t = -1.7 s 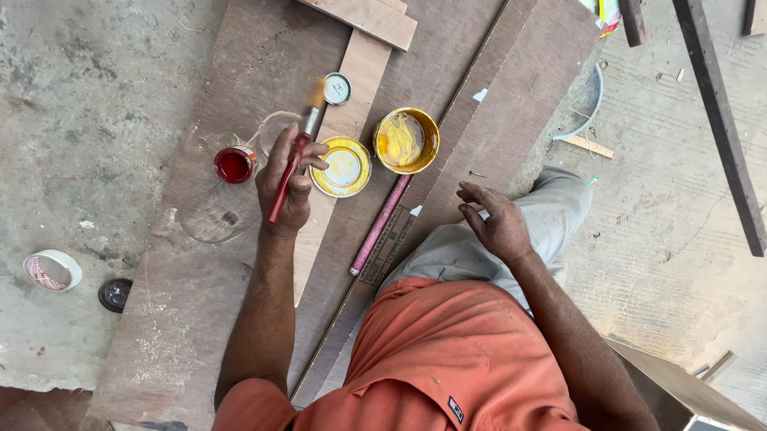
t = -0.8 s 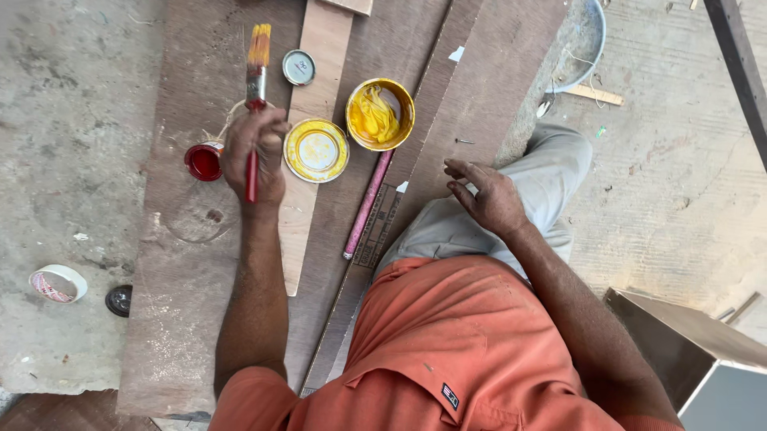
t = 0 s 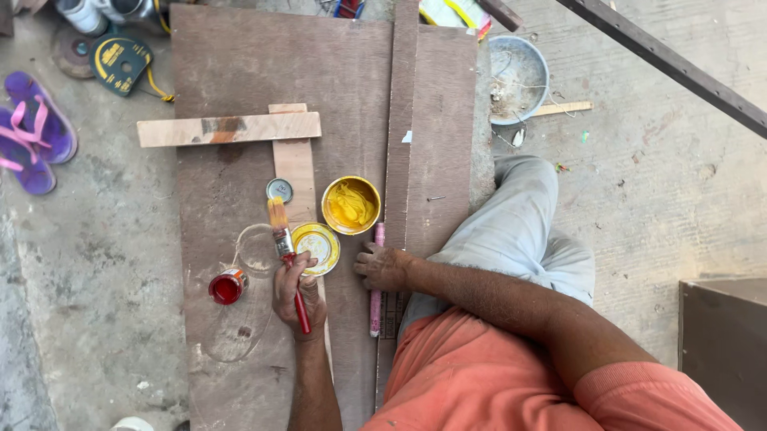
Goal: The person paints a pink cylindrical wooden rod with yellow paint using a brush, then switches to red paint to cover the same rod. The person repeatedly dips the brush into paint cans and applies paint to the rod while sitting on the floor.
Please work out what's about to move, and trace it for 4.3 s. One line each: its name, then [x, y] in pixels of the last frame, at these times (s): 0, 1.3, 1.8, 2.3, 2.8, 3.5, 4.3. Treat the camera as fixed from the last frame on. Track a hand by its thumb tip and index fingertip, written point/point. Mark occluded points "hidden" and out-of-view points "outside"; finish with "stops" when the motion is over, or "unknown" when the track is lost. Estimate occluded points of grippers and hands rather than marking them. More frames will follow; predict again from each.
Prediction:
red-handled paintbrush: [290, 265] [340, 224] [301, 238] [299, 242] [295, 245] [341, 259] [354, 255]
pink wooden rod: [376, 279] [458, 231] [458, 226] [451, 231] [450, 232] [456, 238] [463, 240]
left hand: [312, 279]/[302, 261] [344, 221]/[342, 215] [301, 232]/[299, 229] [308, 234]/[305, 232] [300, 237]/[298, 233] [348, 259]/[339, 252] [357, 257]/[347, 249]
right hand: [382, 286]/[378, 284] [457, 241]/[455, 221] [455, 236]/[453, 216] [446, 238]/[446, 219] [445, 238]/[444, 217] [449, 242]/[446, 223] [470, 240]/[456, 234]

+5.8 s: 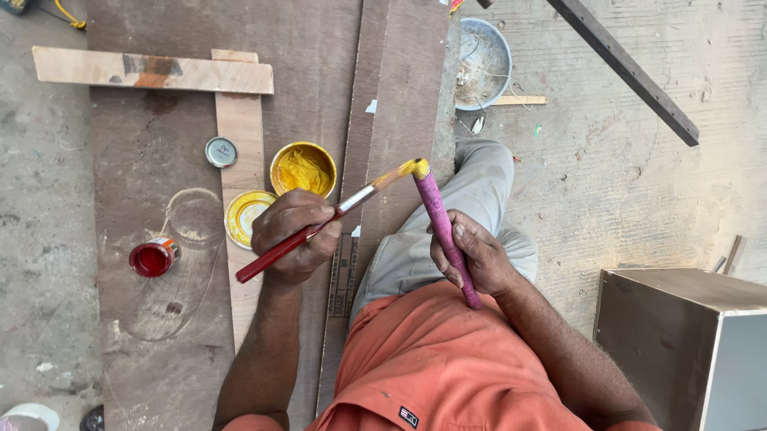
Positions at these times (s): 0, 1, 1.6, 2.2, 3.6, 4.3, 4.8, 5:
red-handled paintbrush: [327, 220] [347, 228] [340, 222] [351, 217] [362, 230] [361, 229] [370, 227] [356, 224]
pink wooden rod: [447, 235] [459, 236] [468, 235] [468, 236] [475, 240] [481, 244] stops
left hand: [335, 219]/[322, 211] [355, 225]/[348, 220] [350, 219]/[343, 210] [358, 220]/[349, 210] [371, 232]/[361, 227] [367, 233]/[356, 225] [378, 233]/[369, 225] [367, 224]/[358, 215]
right hand: [462, 224]/[434, 233] [476, 226]/[444, 236] [485, 231]/[450, 235] [487, 229]/[451, 238] [496, 232]/[453, 233] [503, 233]/[456, 239] stops

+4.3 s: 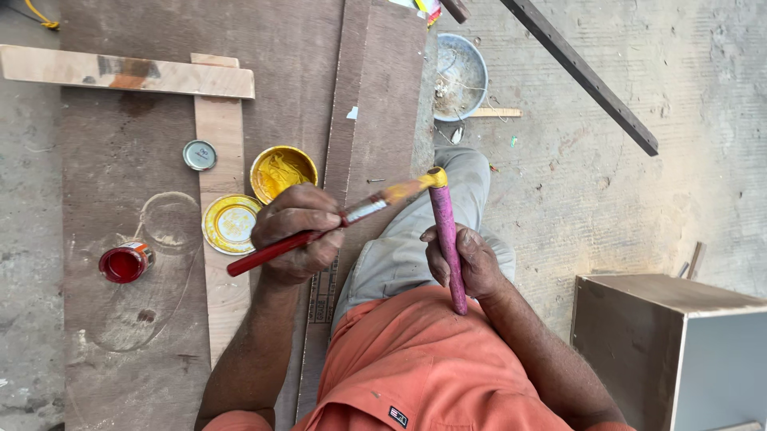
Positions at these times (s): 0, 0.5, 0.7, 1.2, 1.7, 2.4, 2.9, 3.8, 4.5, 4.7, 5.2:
red-handled paintbrush: [332, 224] [340, 223] [327, 220] [332, 229] [344, 230] [333, 225] [343, 220] [333, 215] [352, 220] [335, 222] [337, 224]
left hand: [338, 228]/[327, 220] [348, 229]/[339, 220] [338, 220]/[328, 210] [341, 229]/[332, 223] [353, 230]/[345, 224] [345, 224]/[334, 218] [350, 223]/[342, 215] [343, 217]/[337, 210] [357, 225]/[349, 217] [343, 221]/[335, 214] [346, 231]/[336, 220]
right hand: [469, 232]/[426, 238] [470, 233]/[425, 234] [470, 233]/[425, 234] [469, 234]/[425, 234] [459, 233]/[420, 230] [462, 232]/[424, 227] [468, 234]/[432, 223] [473, 235]/[436, 233] [474, 234]/[438, 237] [477, 232]/[442, 238] [487, 245]/[443, 243]

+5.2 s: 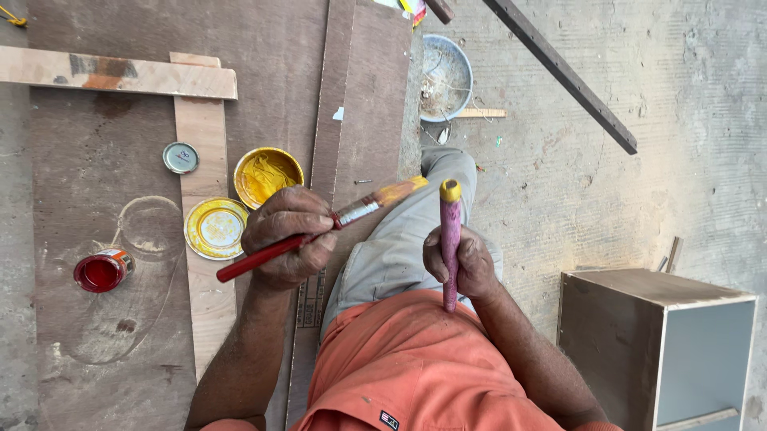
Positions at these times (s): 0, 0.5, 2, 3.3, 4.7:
red-handled paintbrush: [324, 227] [332, 252] [305, 244] [328, 240] [341, 246]
pink wooden rod: [451, 245] [453, 251] [456, 243] [494, 236] [500, 241]
left hand: [333, 234]/[322, 223] [347, 252]/[343, 243] [319, 243]/[309, 233] [351, 234]/[344, 223] [357, 244]/[357, 232]
right hand: [474, 246]/[431, 244] [467, 258]/[432, 245] [435, 257]/[445, 219] [469, 237]/[464, 211] [471, 241]/[472, 213]

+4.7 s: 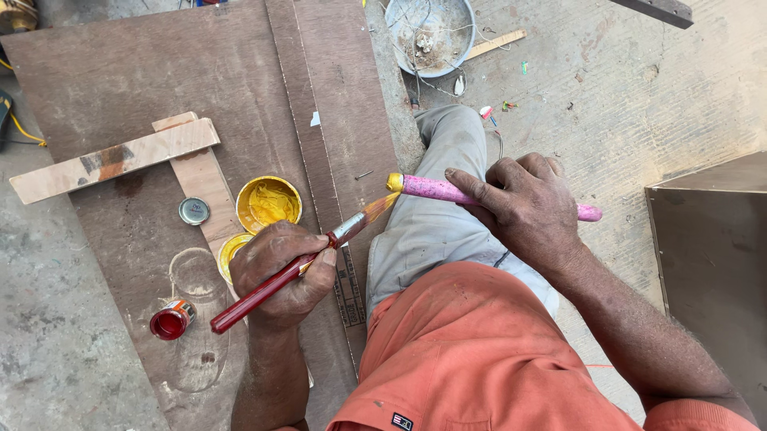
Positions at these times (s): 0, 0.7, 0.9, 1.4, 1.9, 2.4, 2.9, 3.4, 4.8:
red-handled paintbrush: [307, 259] [287, 247] [286, 253] [283, 250] [282, 242] [286, 228] [290, 219] [284, 224] [276, 226]
pink wooden rod: [495, 196] [502, 198] [507, 196] [511, 195] [514, 193] [520, 193] [525, 191] [532, 191] [492, 213]
left hand: [326, 250]/[317, 241] [315, 233]/[302, 225] [312, 241]/[302, 231] [307, 235]/[298, 229] [307, 232]/[299, 222] [312, 219]/[305, 212] [317, 212]/[310, 206] [308, 217]/[305, 213] [272, 231]/[263, 215]
right hand: [465, 206]/[453, 177] [484, 201]/[454, 176] [490, 197]/[455, 171] [494, 202]/[453, 172] [498, 196]/[460, 172] [499, 196]/[463, 174] [502, 185]/[466, 173] [502, 178]/[471, 175] [471, 238]/[474, 197]

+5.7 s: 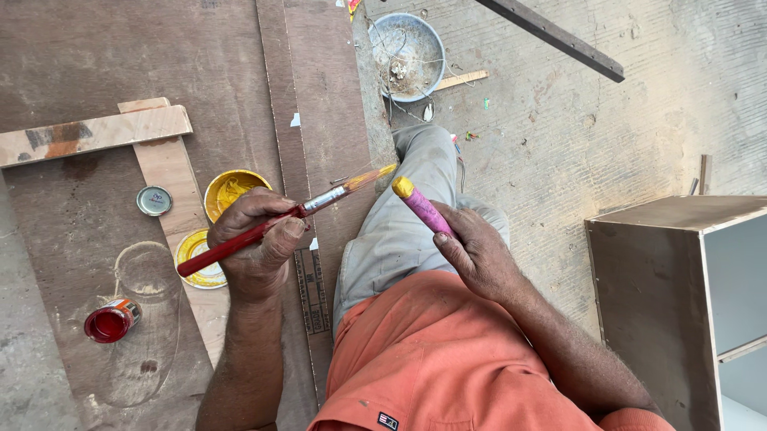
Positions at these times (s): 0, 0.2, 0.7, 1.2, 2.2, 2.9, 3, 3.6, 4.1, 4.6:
red-handled paintbrush: [289, 218] [279, 231] [292, 226] [277, 220] [309, 220] [321, 220] [327, 222] [325, 216] [328, 216] [291, 203]
pink wooden rod: [439, 224] [441, 225] [442, 226] [446, 228] [452, 237] [464, 247] stops
left hand: [295, 223]/[285, 206] [305, 232]/[291, 219] [323, 222]/[311, 209] [308, 216]/[298, 202] [328, 222]/[321, 210] [321, 226]/[316, 208] [330, 229]/[325, 211] [335, 219]/[327, 205] [331, 223]/[326, 206] [294, 207]/[283, 192]
right hand: [438, 237]/[430, 203] [439, 238]/[433, 203] [439, 240]/[436, 205] [445, 241]/[441, 208] [450, 248]/[444, 220] [455, 263]/[445, 239] [454, 264]/[444, 239] [461, 261]/[447, 235] [472, 259]/[462, 236] [471, 265]/[461, 239]

